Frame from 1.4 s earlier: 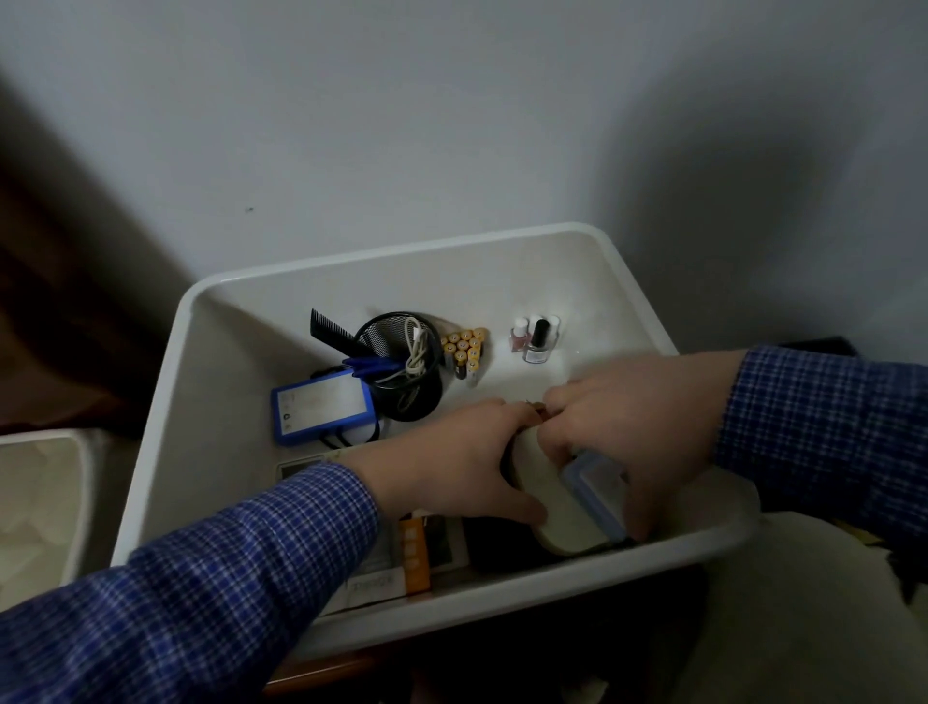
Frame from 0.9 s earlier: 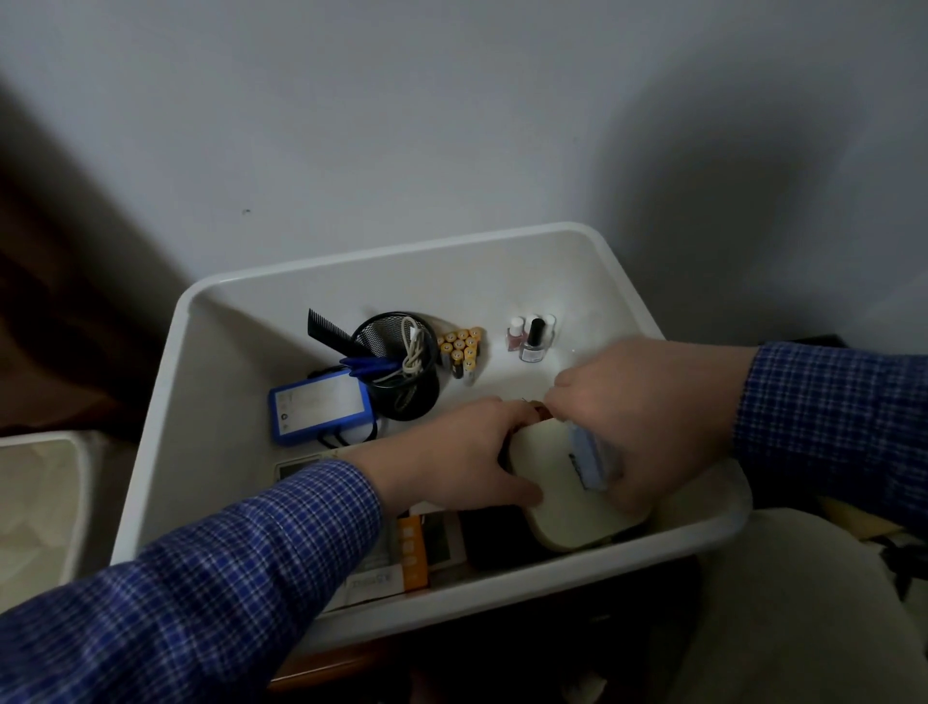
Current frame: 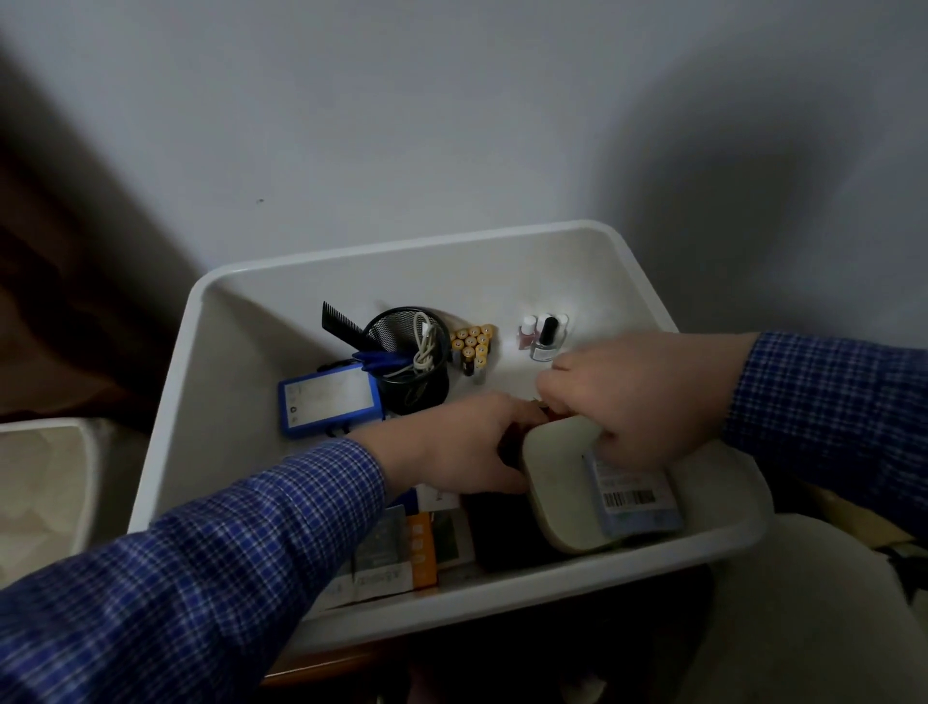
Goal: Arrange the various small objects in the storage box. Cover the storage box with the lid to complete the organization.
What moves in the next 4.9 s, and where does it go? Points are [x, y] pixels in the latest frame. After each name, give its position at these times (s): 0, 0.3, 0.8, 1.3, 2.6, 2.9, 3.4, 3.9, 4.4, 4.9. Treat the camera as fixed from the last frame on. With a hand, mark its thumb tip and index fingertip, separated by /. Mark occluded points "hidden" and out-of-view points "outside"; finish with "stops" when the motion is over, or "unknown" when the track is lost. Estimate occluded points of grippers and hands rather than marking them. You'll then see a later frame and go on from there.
white charger plug: [436, 498] [436, 498] [424, 494] [421, 499] [590, 506] [588, 511] [586, 519] [579, 514] stops
left hand: [539, 480]/[558, 442] [436, 447]/[443, 427] [326, 506]/[341, 509] [330, 505]/[337, 510] [568, 495]/[514, 512] [568, 507]/[510, 518] [569, 519]/[512, 528] outside outside outside
right hand: [590, 445]/[578, 430] [575, 430]/[562, 431] [432, 485]/[429, 473] [427, 505]/[415, 476] [548, 439]/[530, 450] [552, 455]/[566, 476] [571, 456]/[556, 476] [282, 428]/[230, 453] outside outside

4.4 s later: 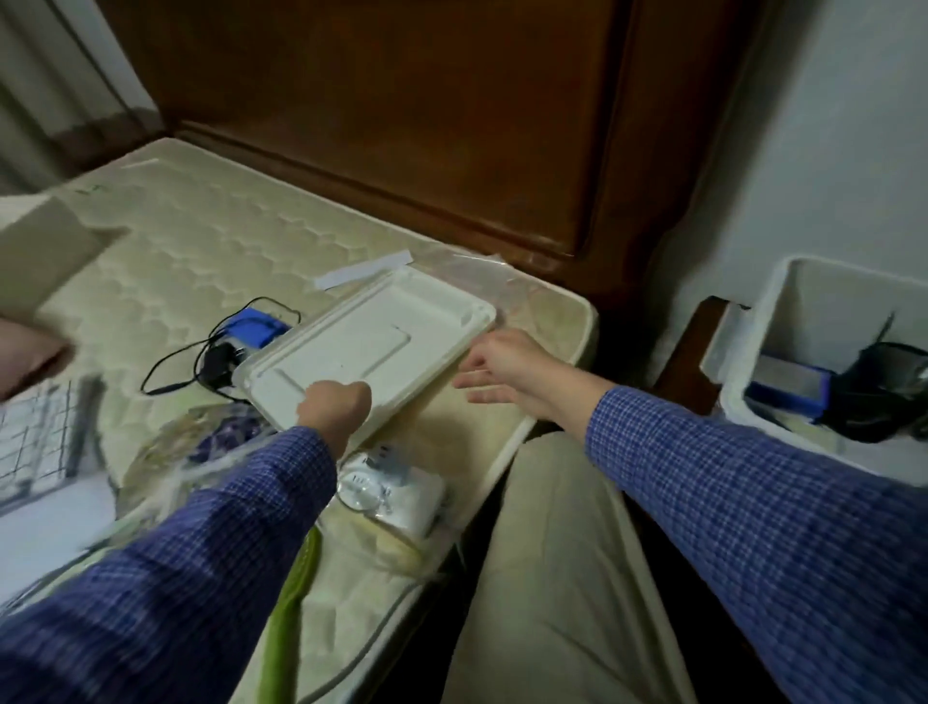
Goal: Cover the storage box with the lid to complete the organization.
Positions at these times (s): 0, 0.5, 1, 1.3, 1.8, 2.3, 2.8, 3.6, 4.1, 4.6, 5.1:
white storage box lid with gray handle: [365, 353] [367, 352] [376, 297] [397, 236] outside outside outside outside outside outside outside
left hand: [354, 401]/[346, 412] [319, 414]/[274, 417] [216, 301]/[234, 321] [125, 139]/[233, 156] outside [904, 71]/[885, 107] [841, 292]/[841, 285] [771, 325]/[783, 316] [796, 333]/[693, 330] [816, 339]/[731, 297] [810, 335]/[750, 328]
right hand: [467, 361]/[456, 349] [400, 393]/[394, 387] [381, 293]/[369, 267] [421, 140]/[403, 87] unknown

